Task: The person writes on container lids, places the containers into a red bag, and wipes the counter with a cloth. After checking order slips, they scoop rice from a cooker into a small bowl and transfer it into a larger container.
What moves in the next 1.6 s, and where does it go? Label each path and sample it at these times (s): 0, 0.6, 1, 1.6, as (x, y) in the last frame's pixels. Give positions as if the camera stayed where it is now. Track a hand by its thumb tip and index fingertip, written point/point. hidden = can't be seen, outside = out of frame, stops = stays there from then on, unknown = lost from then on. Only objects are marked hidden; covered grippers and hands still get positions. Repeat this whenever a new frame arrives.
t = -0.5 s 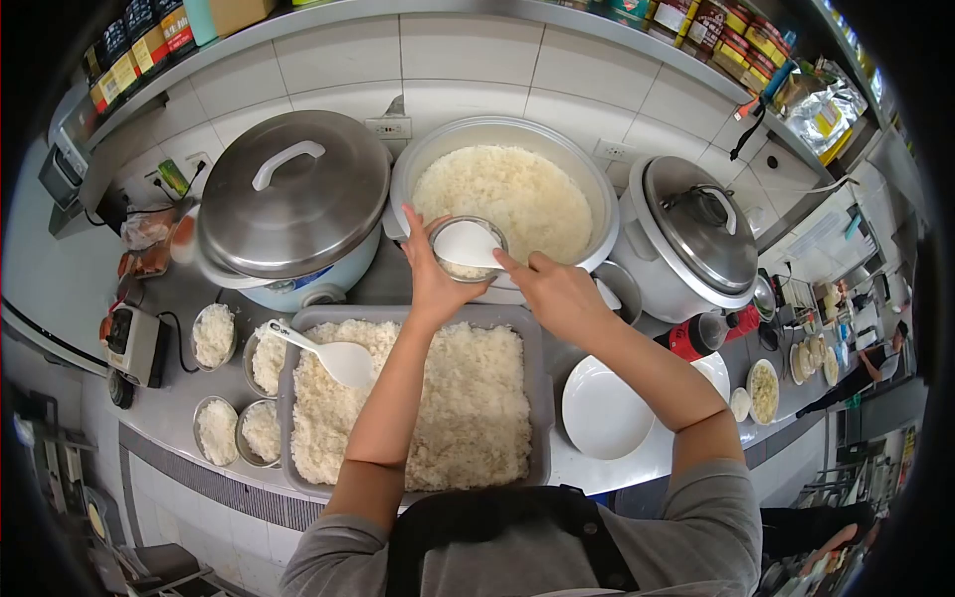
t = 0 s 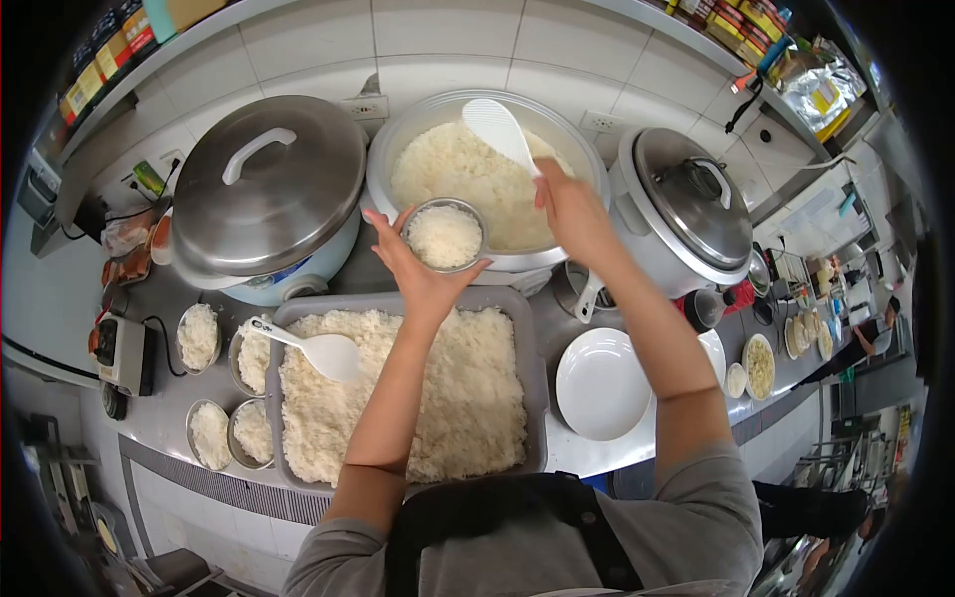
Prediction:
small metal rice bowl: (445, 236) (426, 234) (422, 236) (435, 222)
white plastic rice paddle: (504, 137) (499, 221) (527, 198) (450, 201)
left hand: (485, 258)/(370, 213) (463, 253)/(347, 215) (459, 256)/(344, 214) (475, 242)/(356, 194)
right hand: (541, 195)/(534, 179) (521, 216)/(525, 211) (545, 197)/(553, 195) (519, 242)/(502, 205)

